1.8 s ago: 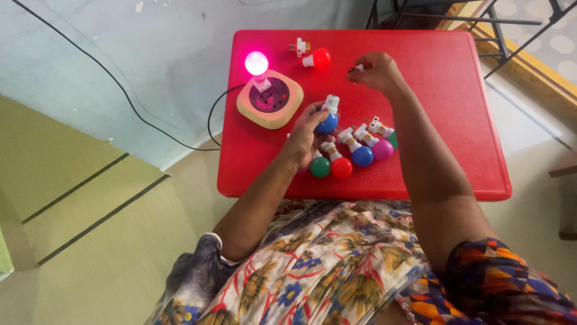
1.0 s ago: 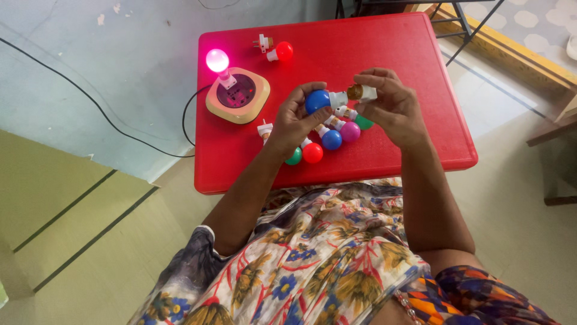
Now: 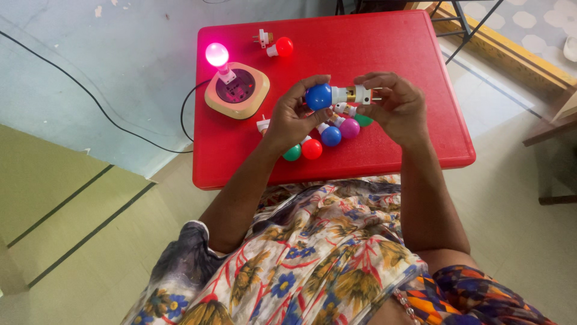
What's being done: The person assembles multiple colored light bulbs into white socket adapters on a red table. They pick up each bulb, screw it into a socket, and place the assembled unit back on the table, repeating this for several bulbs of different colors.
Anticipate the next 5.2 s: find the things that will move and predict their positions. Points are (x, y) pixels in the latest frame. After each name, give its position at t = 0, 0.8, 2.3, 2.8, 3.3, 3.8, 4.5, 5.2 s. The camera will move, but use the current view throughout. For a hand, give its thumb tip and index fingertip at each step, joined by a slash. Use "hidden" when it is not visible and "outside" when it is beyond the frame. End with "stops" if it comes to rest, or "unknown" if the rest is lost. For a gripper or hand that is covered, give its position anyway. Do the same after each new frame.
blue light bulb: (321, 97) (324, 93) (381, 96) (374, 98) (372, 100) (374, 97) (372, 92) (373, 92)
white socket adapter: (359, 95) (357, 93) (361, 86) (353, 94) (351, 93) (353, 91) (353, 82) (353, 82)
left hand: (332, 114)/(328, 80) (331, 110)/(331, 76) (322, 91)/(323, 84) (321, 96)/(322, 88) (320, 96)/(321, 89) (320, 97)/(320, 89) (320, 100)/(320, 91) (321, 104)/(321, 94)
right hand: (358, 107)/(365, 87) (357, 104)/(363, 82) (375, 94)/(383, 85) (366, 102)/(374, 89) (371, 98)/(372, 88) (373, 98)/(378, 87) (377, 101)/(383, 93) (368, 104)/(364, 106)

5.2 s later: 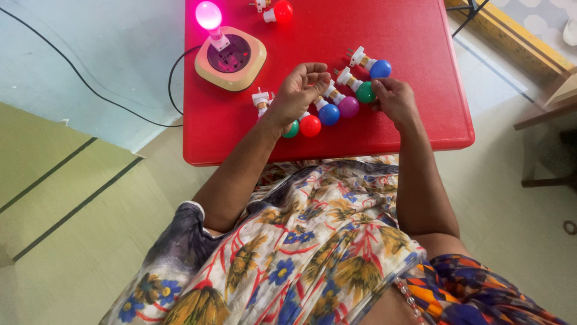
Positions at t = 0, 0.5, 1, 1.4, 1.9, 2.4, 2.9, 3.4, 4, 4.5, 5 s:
blue light bulb: (380, 70) (376, 69) (386, 82) (378, 82) (377, 83) (380, 86) (377, 86) (400, 76) stops
white socket adapter: (360, 58) (358, 58) (366, 72) (358, 72) (357, 74) (359, 75) (359, 77) hidden hidden hidden hidden
red light bulb: (281, 12) (281, 12) (281, 12) (281, 12) (281, 12) (281, 12) (281, 12) (281, 12) (291, 17) (321, 32) (395, 90)
white socket adapter: (261, 4) (261, 4) (261, 4) (261, 4) (261, 4) (261, 4) (261, 4) (261, 4) outside (308, 20) (361, 81)
left hand: (326, 81)/(326, 69) (326, 82)/(326, 69) (327, 84)/(327, 71) (328, 86)/(327, 73) (327, 87)/(326, 73) (327, 87)/(325, 74) (318, 83)/(319, 69) (315, 84)/(316, 70) (308, 96)/(309, 80) (314, 88)/(297, 61) (335, 91)/(341, 67)
right hand: (374, 82)/(370, 84) (384, 64)/(396, 50) (385, 84)/(392, 70) (377, 86)/(382, 69) (389, 74)/(390, 66) (383, 84)/(384, 72) (374, 80)/(374, 66) (309, 42)/(306, 22) (295, 32)/(270, 7) (321, 55)/(304, 35) (365, 106)/(349, 69)

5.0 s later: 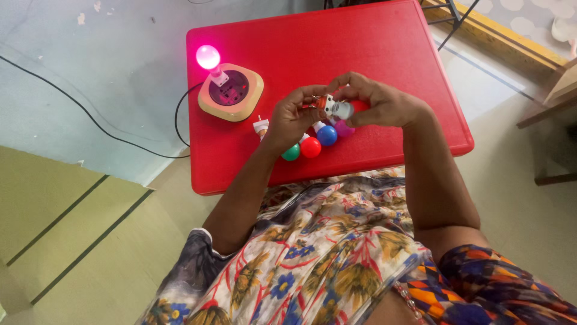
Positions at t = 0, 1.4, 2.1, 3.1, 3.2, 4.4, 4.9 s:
red light bulb: (354, 110) (345, 102) (348, 100) (402, 100) (393, 103) hidden hidden
white socket adapter: (325, 105) (317, 103) (320, 101) (380, 96) (372, 101) hidden hidden
left hand: (322, 112)/(326, 91) (318, 114)/(315, 89) (320, 114)/(319, 87) (307, 246)/(308, 191) (309, 257)/(312, 203) (287, 300)/(295, 231) (320, 258)/(341, 200)
right hand: (351, 123)/(333, 92) (351, 116)/(353, 85) (354, 112)/(357, 84) (399, 106)/(410, 86) (389, 112)/(397, 91) unknown

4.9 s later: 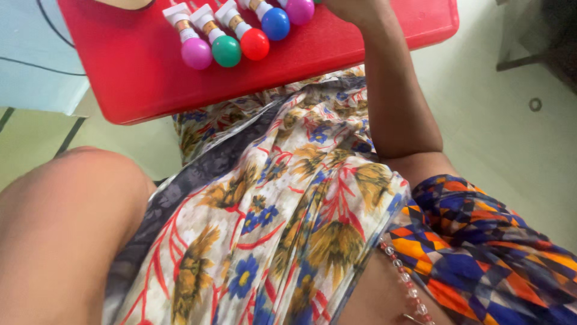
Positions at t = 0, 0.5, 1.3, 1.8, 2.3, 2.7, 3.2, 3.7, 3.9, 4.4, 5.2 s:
pink light bulb: (196, 51) (196, 51) (171, 30) outside outside outside outside outside outside outside outside
white socket adapter: (179, 18) (179, 18) outside outside outside outside outside outside outside outside outside
left hand: (279, 195)/(298, 118) (202, 53)/outside (197, 57)/outside (249, 38)/outside (252, 27)/outside (257, 27)/outside (260, 21)/outside (270, 29)/outside (271, 27)/outside (267, 23)/outside (264, 17)/outside

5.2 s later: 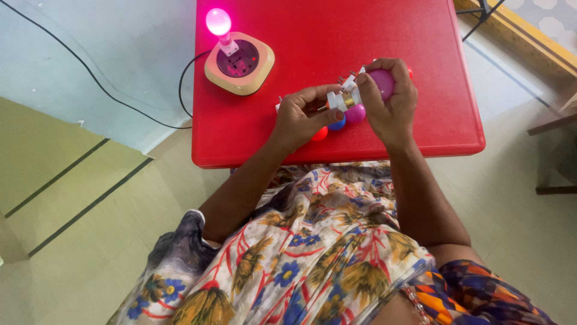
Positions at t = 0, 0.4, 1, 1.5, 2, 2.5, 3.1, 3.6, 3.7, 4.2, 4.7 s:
pink light bulb: (380, 85) (375, 85) (364, 65) (307, 74) (288, 70) stops
white socket adapter: (341, 100) (338, 101) (302, 89) (261, 75) (261, 77) (272, 84) (320, 42) (334, 25) (333, 23) (326, 28) (326, 28)
white socket adapter: (279, 107) (279, 107) (279, 107) (279, 107) (279, 107) (279, 107) (279, 107) (279, 107) (279, 107) (279, 107) (298, 101)
left hand: (339, 115)/(338, 88) (335, 112)/(337, 89) (305, 95)/(302, 78) (264, 78)/(259, 63) (266, 81)/(260, 67) (281, 94)/(272, 73) (311, 96)/(286, 56) (311, 100)/(303, 76) (311, 100)/(304, 76) (296, 103)/(290, 81) (293, 109)/(295, 89)
right hand: (365, 76)/(373, 69) (362, 75)/(368, 70) (367, 54)/(366, 49) (306, 88)/(308, 65) (293, 86)/(284, 62) (291, 71)/(293, 47) (321, 49)/(324, 36) (331, 34)/(345, 32) (328, 35)/(344, 31) (344, 47)/(349, 39) (314, 138)/(315, 113)

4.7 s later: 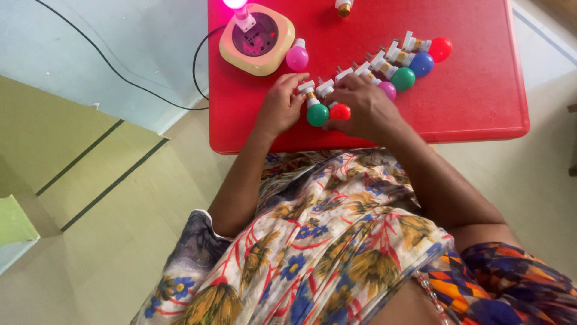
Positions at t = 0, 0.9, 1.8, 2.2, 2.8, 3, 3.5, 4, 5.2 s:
green light bulb: (316, 114) (342, 85) (349, 79) (348, 79) (363, 49) (339, 47) (318, 58) (317, 62) (311, 62)
white socket adapter: (307, 90) (314, 81) (319, 80) (319, 78) (286, 70) (285, 79) (294, 83) (297, 85) (329, 54)
left hand: (305, 95)/(307, 73) (306, 83)/(308, 63) (314, 83)/(313, 65) (312, 80)/(313, 62) (278, 68)/(283, 59) (273, 75)/(285, 69) (281, 80)/(293, 74) (284, 81)/(296, 76) (317, 96)/(304, 71)
right hand: (327, 127)/(328, 100) (345, 97)/(339, 66) (349, 92)/(345, 60) (347, 94)/(343, 61) (357, 65)/(364, 31) (333, 64)/(335, 35) (315, 74)/(317, 47) (312, 77)/(318, 49) (335, 60)/(335, 42)

